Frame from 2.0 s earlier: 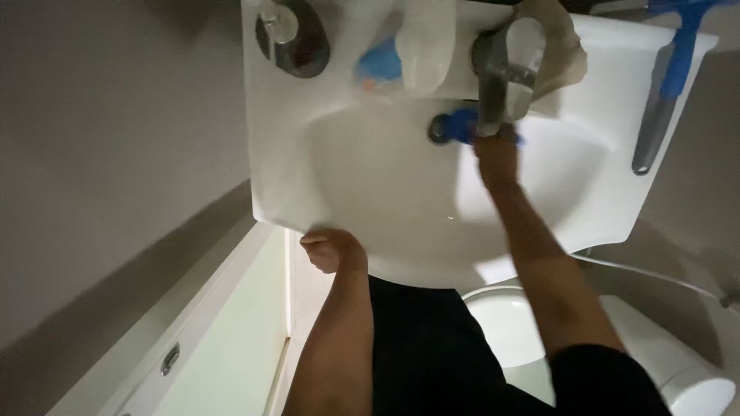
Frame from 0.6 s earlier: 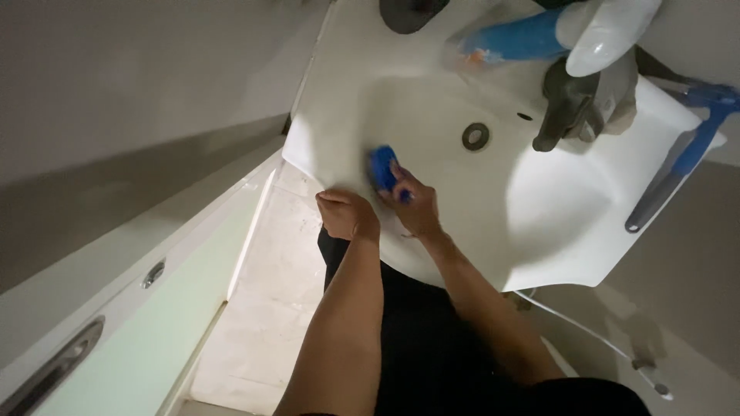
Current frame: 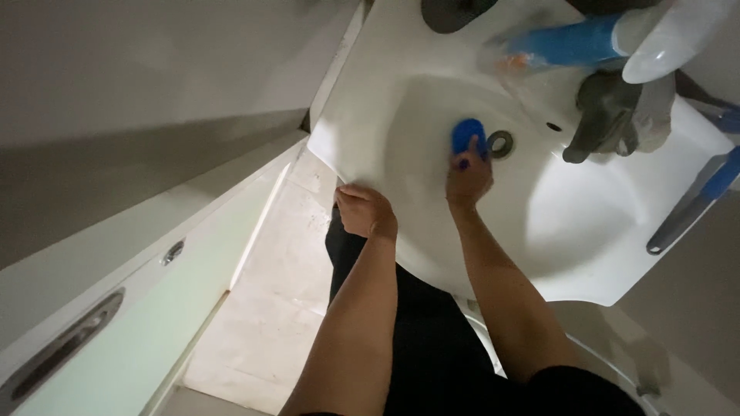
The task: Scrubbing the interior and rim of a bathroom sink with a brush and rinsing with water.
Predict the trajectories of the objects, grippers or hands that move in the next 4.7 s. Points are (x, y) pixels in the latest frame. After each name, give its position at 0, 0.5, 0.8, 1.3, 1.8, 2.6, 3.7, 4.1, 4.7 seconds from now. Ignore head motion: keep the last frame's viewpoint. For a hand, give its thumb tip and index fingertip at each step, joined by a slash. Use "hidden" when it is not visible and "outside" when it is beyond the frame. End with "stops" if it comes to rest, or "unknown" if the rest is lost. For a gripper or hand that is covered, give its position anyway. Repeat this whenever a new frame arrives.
blue scrub brush: (468, 144) (506, 134) (531, 153) (462, 169) (444, 151) (433, 109) (409, 180) (464, 194) (502, 195)
right hand: (453, 155)/(455, 161) (503, 157)/(503, 160) (512, 171)/(515, 166) (457, 181)/(461, 187) (439, 162)/(447, 142) (425, 128)/(438, 99) (409, 199)/(412, 174) (469, 209)/(461, 193) (494, 200)/(502, 197)

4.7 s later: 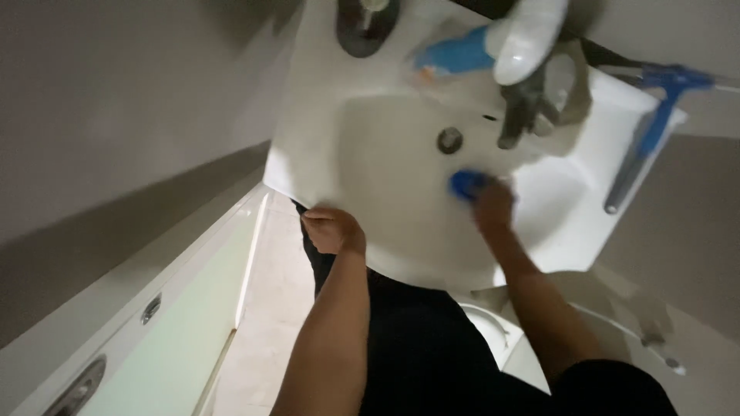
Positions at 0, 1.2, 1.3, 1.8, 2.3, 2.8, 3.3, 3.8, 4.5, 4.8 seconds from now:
blue scrub brush: (475, 187) (583, 219) (559, 221) (493, 226) (549, 217) (522, 218) (509, 220) (536, 210) (503, 226) (562, 199)
right hand: (469, 193)/(476, 189) (564, 232)/(579, 218) (548, 231)/(550, 220) (496, 228)/(491, 228) (543, 229)/(545, 218) (528, 223)/(517, 205) (509, 227)/(506, 221) (541, 212)/(542, 199) (504, 235)/(498, 232) (550, 214)/(547, 208)

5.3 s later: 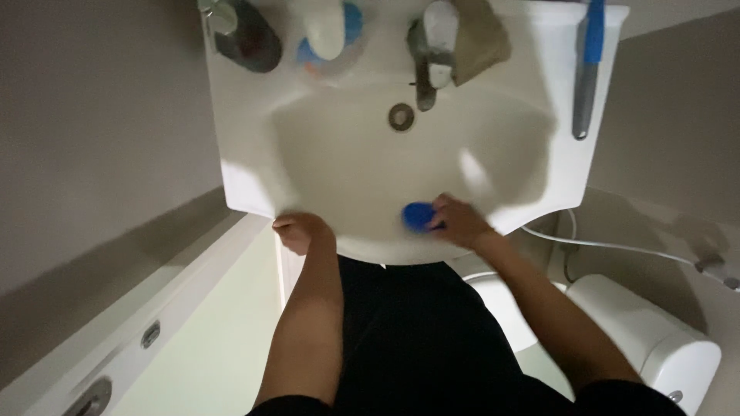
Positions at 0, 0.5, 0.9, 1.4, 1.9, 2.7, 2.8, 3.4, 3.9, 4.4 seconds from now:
blue scrub brush: (427, 217) (394, 182) (403, 172) (362, 148) (453, 117) (404, 128) (424, 125) (362, 135) (404, 122) (407, 169)
right hand: (432, 232)/(432, 226) (400, 193)/(394, 178) (407, 177)/(403, 170) (364, 156)/(362, 139) (450, 129)/(459, 129) (400, 141)/(403, 115) (428, 141)/(425, 127) (371, 149)/(360, 135) (401, 143)/(399, 127) (410, 178)/(402, 168)

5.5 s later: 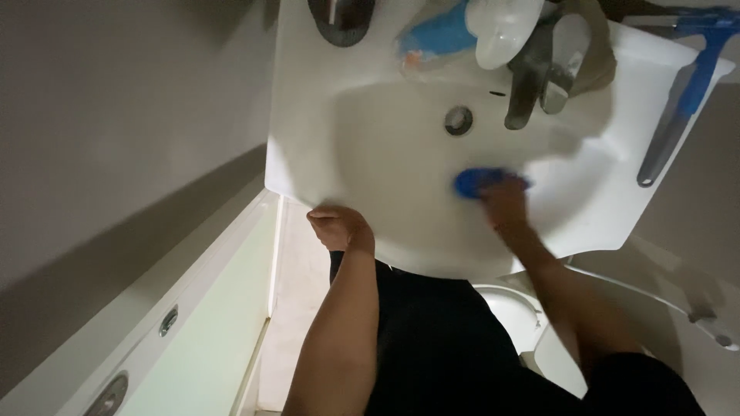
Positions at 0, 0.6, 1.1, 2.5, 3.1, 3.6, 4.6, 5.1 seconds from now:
blue scrub brush: (487, 183) (540, 133) (374, 144) (426, 105) (390, 118) (406, 207) (398, 191) (388, 171)
right hand: (483, 195)/(482, 191) (526, 141)/(539, 141) (380, 166)/(376, 153) (430, 116)/(432, 119) (384, 142)/(389, 126) (414, 227)/(407, 210) (403, 206)/(407, 198) (395, 190)/(382, 165)

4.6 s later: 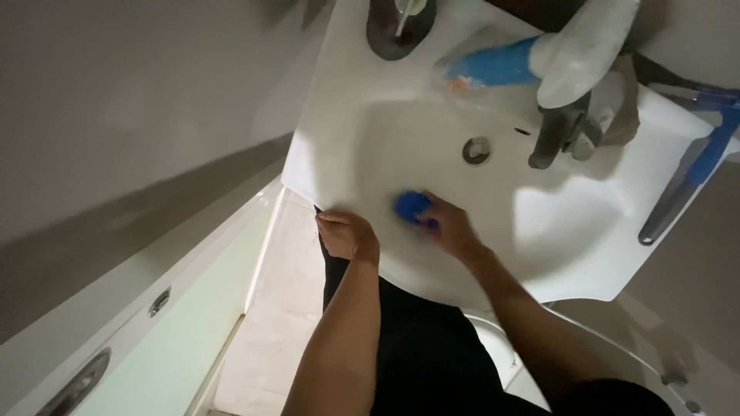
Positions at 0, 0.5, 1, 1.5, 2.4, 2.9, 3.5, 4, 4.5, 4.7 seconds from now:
blue scrub brush: (416, 209) (409, 187) (420, 196) (477, 221) (433, 172) (467, 262) (527, 259) (601, 256) (556, 249) (554, 240)
left hand: (320, 213)/(335, 217) (316, 211)/(331, 213) (316, 212)/(332, 215) (317, 208)/(333, 212) (321, 211)/(332, 211) (323, 214)/(326, 219) (312, 215)/(304, 213) (362, 219)/(335, 222) (402, 231)/(362, 224) (400, 225)/(371, 222)
right hand: (418, 225)/(424, 218) (412, 207)/(405, 180) (419, 211)/(413, 185) (490, 223)/(477, 220) (423, 187)/(439, 164) (463, 282)/(468, 262) (508, 267)/(530, 247) (580, 269)/(601, 248) (544, 242)/(547, 235) (538, 234)/(554, 225)

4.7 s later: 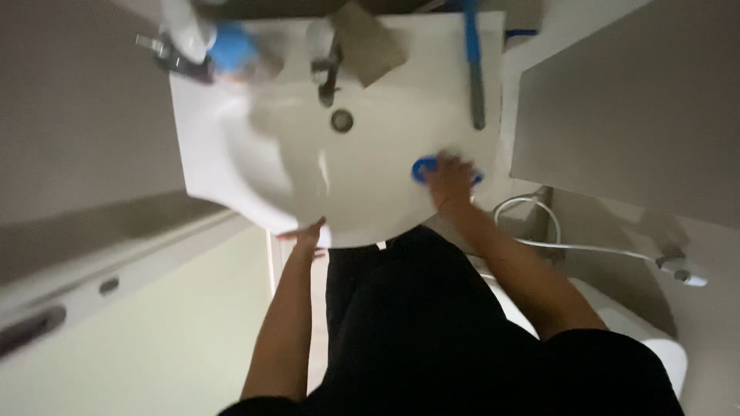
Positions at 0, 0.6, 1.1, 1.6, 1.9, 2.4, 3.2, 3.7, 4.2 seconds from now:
blue scrub brush: (441, 172) (468, 157) (453, 161) (398, 199) (380, 212) (320, 237) (260, 207) (353, 225) (348, 229)
left hand: (325, 218)/(311, 229) (321, 213)/(311, 222) (313, 212)/(303, 223) (313, 223)/(273, 240) (309, 235)/(290, 237) (271, 233)/(278, 234) (252, 223)/(257, 222) (191, 227)/(216, 234) (195, 229)/(217, 234)
right hand: (421, 172)/(435, 160) (461, 176)/(464, 152) (449, 174)/(455, 150) (409, 210)/(391, 204) (390, 222)/(370, 213) (325, 252)/(310, 239) (263, 223)/(255, 203) (349, 236)/(353, 226) (362, 232)/(351, 231)

